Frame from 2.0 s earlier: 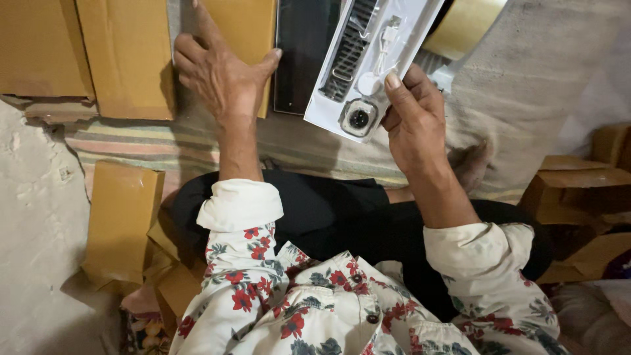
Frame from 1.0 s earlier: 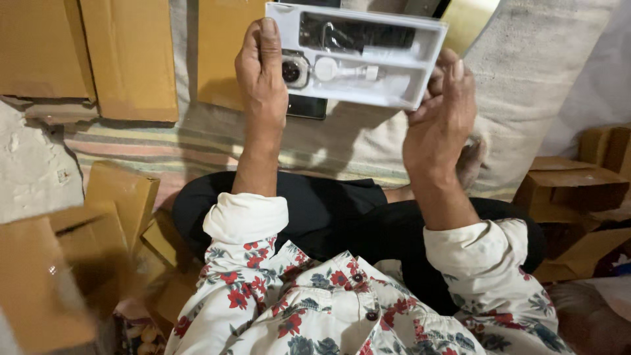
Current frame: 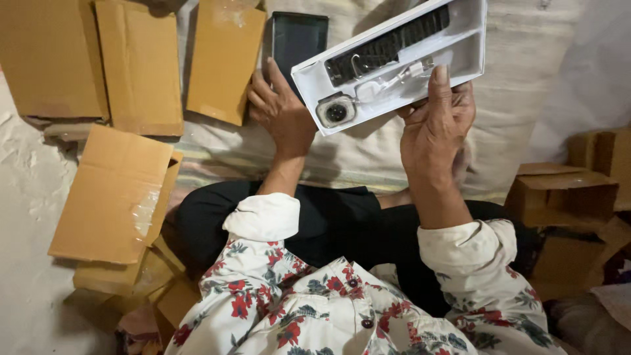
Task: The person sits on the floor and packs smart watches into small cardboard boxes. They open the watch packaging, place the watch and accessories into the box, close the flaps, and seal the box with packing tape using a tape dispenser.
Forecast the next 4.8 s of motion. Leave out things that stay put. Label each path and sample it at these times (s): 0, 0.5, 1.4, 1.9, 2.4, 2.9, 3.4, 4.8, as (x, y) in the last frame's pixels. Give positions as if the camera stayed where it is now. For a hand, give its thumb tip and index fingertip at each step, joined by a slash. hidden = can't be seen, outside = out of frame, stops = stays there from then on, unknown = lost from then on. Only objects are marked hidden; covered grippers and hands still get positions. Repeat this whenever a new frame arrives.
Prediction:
white tray with smart watch and accessories: (389, 64) (403, 66) (389, 114) (363, 82) (348, 52) (371, 51) (389, 39) hidden
black printed watch box lid: (299, 44) (300, 61) (303, 111) (303, 111) (303, 111) (303, 111) (318, 89) (404, 73)
left hand: (303, 85)/(264, 60) (348, 121)/(334, 102) (315, 105)/(345, 50) (298, 59)/(309, 38) (268, 50)/(280, 31) (265, 47)/(300, 38) (327, 94)/(297, 45) (369, 137)/(388, 52)
right hand: (442, 75)/(436, 65) (471, 70)/(447, 65) (402, 71)/(390, 71) (508, 34)/(495, 14) (424, 70)/(416, 61) (401, 88)/(399, 82) (421, 75)/(416, 64) (409, 111)/(399, 82)

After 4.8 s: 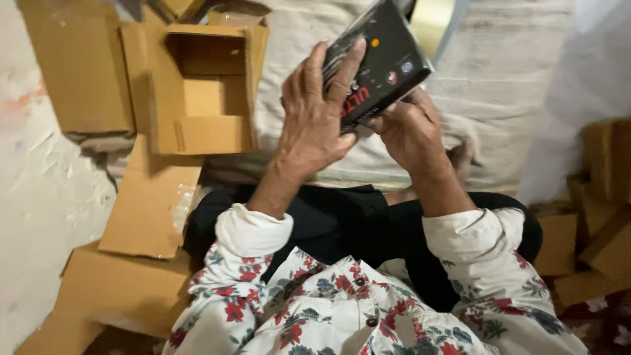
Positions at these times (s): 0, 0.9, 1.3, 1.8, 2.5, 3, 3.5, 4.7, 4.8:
black printed watch box lid: (373, 64) (398, 68) (429, 52) (357, 68) (329, 91) (310, 85) (314, 65) (309, 62) (309, 62)
small brown cardboard box: (202, 91) (202, 91) (297, 104) (316, 103) (328, 103) (299, 65) (301, 47) (295, 50) (296, 52)
left hand: (357, 131)/(358, 47) (354, 124)/(317, 73) (292, 125)/(252, 75) (291, 108)/(299, 106) (288, 92)/(284, 107) (268, 63)/(279, 14) (290, 30)/(284, 27) (297, 66)/(288, 46) (305, 74)/(290, 46)
right hand: (391, 103)/(380, 77) (410, 73)/(411, 56) (449, 59)/(456, 33) (363, 94)/(374, 70) (342, 105)/(345, 75) (321, 96)/(321, 79) (325, 90)/(337, 39) (326, 107)/(345, 48) (332, 104)/(338, 54)

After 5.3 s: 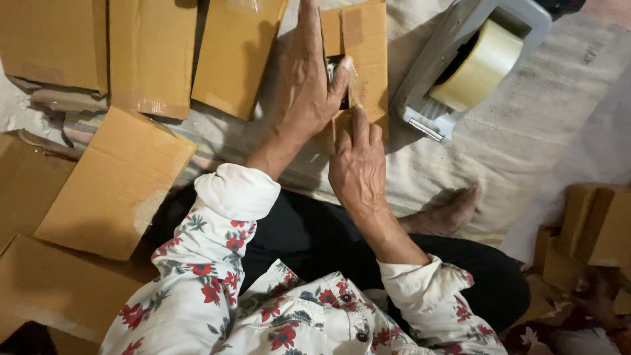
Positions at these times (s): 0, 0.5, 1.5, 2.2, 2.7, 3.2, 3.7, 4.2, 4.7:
small brown cardboard box: (343, 74) (329, 79) (334, 85) (332, 87) (331, 87) (330, 85) (329, 86) (336, 80) (340, 86)
left hand: (346, 64)/(311, 7) (350, 71)/(328, 15) (390, 120)/(385, 79) (382, 111)/(385, 86) (386, 104)/(375, 87) (381, 108)/(373, 95) (384, 123)/(372, 122) (394, 135)/(383, 118) (364, 108)/(368, 89)
right hand: (345, 148)/(345, 120) (347, 148)/(369, 117) (440, 112)/(435, 121) (429, 142)/(439, 138) (417, 155)/(407, 159) (403, 158)/(396, 164) (395, 158)/(393, 164) (387, 161)/(385, 162) (366, 168)/(365, 174)

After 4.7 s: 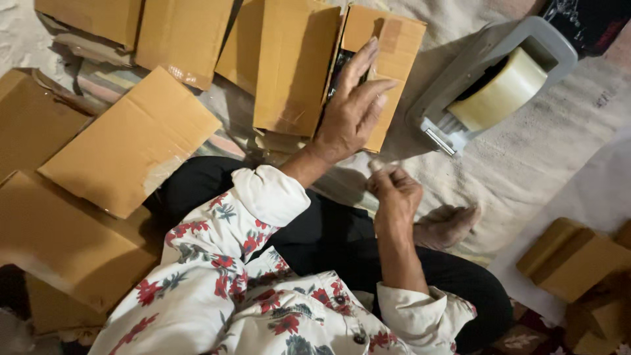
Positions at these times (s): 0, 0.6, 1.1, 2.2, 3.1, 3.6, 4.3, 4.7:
small brown cardboard box: (373, 79) (361, 71) (369, 63) (373, 80) (387, 74) (393, 72) (383, 68) (384, 77)
long brown cardboard box with torn flap: (294, 67) (294, 67) (294, 67) (294, 67) (308, 53) (173, 31) (193, 23) (193, 23)
left hand: (391, 104)/(399, 87) (367, 123)/(347, 73) (341, 118)/(339, 111) (375, 92)/(386, 67) (342, 97)/(296, 22) outside (334, 89)/(336, 79) (361, 78)/(338, 52)
right hand: (375, 165)/(372, 171) (378, 134)/(382, 137) (354, 76)/(358, 95) (372, 93)/(368, 100) (343, 53)/(387, 17) (339, 105)/(378, 63) (343, 50)/(389, 8) (332, 190)/(356, 152)

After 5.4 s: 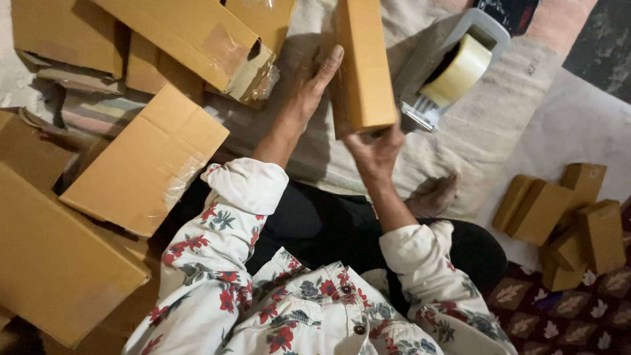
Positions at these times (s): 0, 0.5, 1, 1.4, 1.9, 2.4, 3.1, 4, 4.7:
small brown cardboard box: (361, 64) (332, 99) (328, 102) (312, 106) (310, 110) (310, 111) (310, 110) (314, 111) (319, 164)
left hand: (340, 51)/(317, 42) (306, 68)/(267, 64) (292, 84)/(272, 58) (322, 80)/(278, 66) (317, 81)/(288, 75) (320, 81)/(286, 76) (318, 79)/(286, 74) (328, 88)/(291, 51) (311, 148)/(274, 93)
right hand: (346, 125)/(379, 98) (370, 117)/(364, 122) (303, 89)/(327, 61) (326, 92)/(346, 76) (325, 81)/(338, 88) (326, 81)/(338, 86) (323, 100)/(345, 74) (309, 150)/(332, 92) (361, 160)/(361, 139)

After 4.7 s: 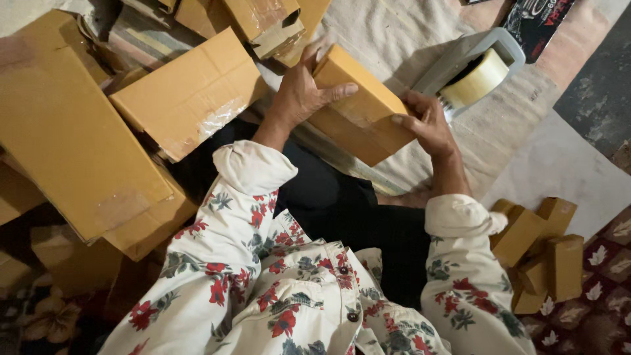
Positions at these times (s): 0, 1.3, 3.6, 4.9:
small brown cardboard box: (360, 106) (580, 185) (531, 253) (531, 253)
long brown cardboard box with torn flap: (261, 18) (261, 18) hidden (334, 29)
black printed smart watch box: (540, 24) (540, 24) (540, 24) (581, 43)
left hand: (354, 92)/(326, 37) (336, 78)/(331, 77) unknown
right hand: (392, 120)/(389, 106) (590, 223)/(581, 207) (363, 133)/(366, 126) (589, 82)/(594, 86)

